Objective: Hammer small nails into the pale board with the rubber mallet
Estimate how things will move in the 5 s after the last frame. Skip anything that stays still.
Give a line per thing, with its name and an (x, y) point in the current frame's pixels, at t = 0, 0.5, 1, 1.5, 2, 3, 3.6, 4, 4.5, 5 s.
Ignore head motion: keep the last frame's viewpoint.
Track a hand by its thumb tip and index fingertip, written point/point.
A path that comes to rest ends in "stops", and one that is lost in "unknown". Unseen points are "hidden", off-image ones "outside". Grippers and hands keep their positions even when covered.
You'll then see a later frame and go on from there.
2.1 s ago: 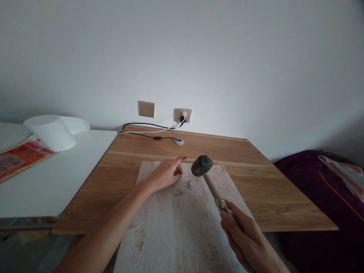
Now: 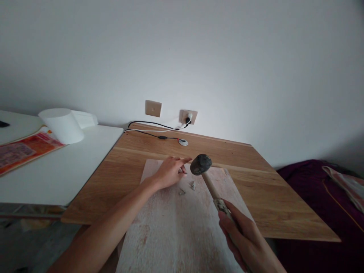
rubber mallet: (210, 186) (217, 189) (212, 191) (205, 188) (212, 191) (217, 193) (209, 188) (214, 189) (216, 193) (205, 189)
right hand: (217, 210)/(213, 204) (220, 212)/(221, 208) (217, 212)/(214, 212) (211, 209)/(207, 207) (218, 211)/(214, 212) (221, 214)/(218, 218) (217, 212)/(211, 207) (221, 213)/(216, 207) (222, 214)/(217, 214) (212, 210)/(206, 208)

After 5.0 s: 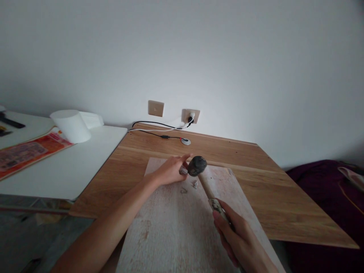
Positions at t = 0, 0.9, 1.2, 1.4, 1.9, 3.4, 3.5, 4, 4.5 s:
rubber mallet: (206, 187) (206, 184) (221, 187) (224, 192) (224, 191) (224, 191) (224, 191) (223, 190) (227, 190)
left hand: (184, 175)/(194, 155) (185, 173)/(194, 159) (184, 174)/(194, 159) (185, 174)/(195, 161) (192, 179)/(204, 180) (195, 174)/(197, 173) (196, 175)/(197, 174) (195, 174)/(200, 170) (194, 173)/(201, 162)
right hand: (212, 208)/(208, 206) (213, 208)/(209, 203) (226, 211)/(223, 207) (230, 213)/(224, 213) (231, 212)/(227, 222) (231, 211)/(222, 211) (230, 211)/(222, 213) (230, 211)/(225, 212) (232, 215)/(229, 212)

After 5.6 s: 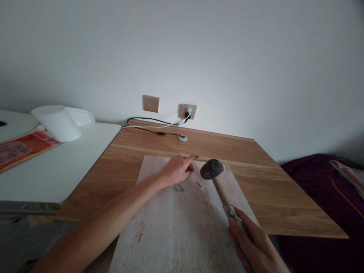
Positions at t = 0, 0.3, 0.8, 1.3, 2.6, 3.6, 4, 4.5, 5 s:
rubber mallet: (220, 190) (211, 187) (222, 192) (220, 191) (217, 186) stops
right hand: (227, 216)/(223, 211) (219, 212)/(215, 206) (227, 214)/(223, 211) (226, 214)/(221, 213) (222, 213)/(219, 208) stops

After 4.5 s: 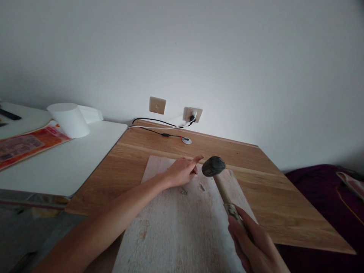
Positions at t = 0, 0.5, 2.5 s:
left hand: (194, 174)/(203, 158) (194, 175)/(203, 156) (196, 174)/(205, 167)

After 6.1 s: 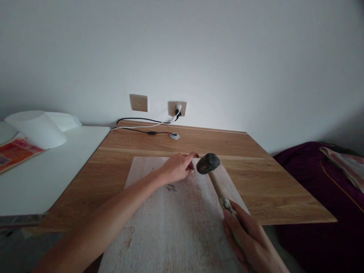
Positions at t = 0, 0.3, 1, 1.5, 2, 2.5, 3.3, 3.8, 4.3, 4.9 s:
left hand: (191, 170)/(197, 158) (190, 170)/(198, 153) (191, 171)/(198, 155) (191, 170)/(199, 156) (190, 170)/(199, 154) stops
right hand: (223, 209)/(219, 213) (220, 210)/(216, 202) (224, 215)/(219, 209) (227, 215)/(221, 208) (223, 212)/(218, 204) (226, 213)/(221, 209) (226, 213)/(219, 210) (221, 209)/(217, 203) unknown

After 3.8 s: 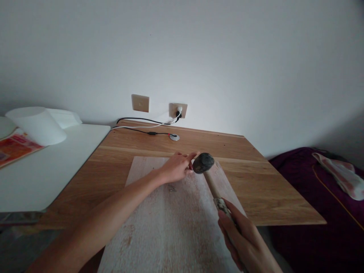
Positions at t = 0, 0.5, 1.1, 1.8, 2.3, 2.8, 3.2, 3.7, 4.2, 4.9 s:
rubber mallet: (212, 184) (211, 185) (211, 187) (213, 189) (210, 188) (212, 190) (215, 184) (216, 190) (215, 190) (213, 191)
left hand: (190, 171)/(200, 156) (189, 170)/(200, 153) (190, 171)/(199, 154) (190, 170)/(199, 155) (190, 173)/(199, 151) (188, 169)/(199, 151) (190, 171)/(199, 151) (189, 170)/(199, 151) (190, 171)/(199, 157) (169, 177)/(174, 180)

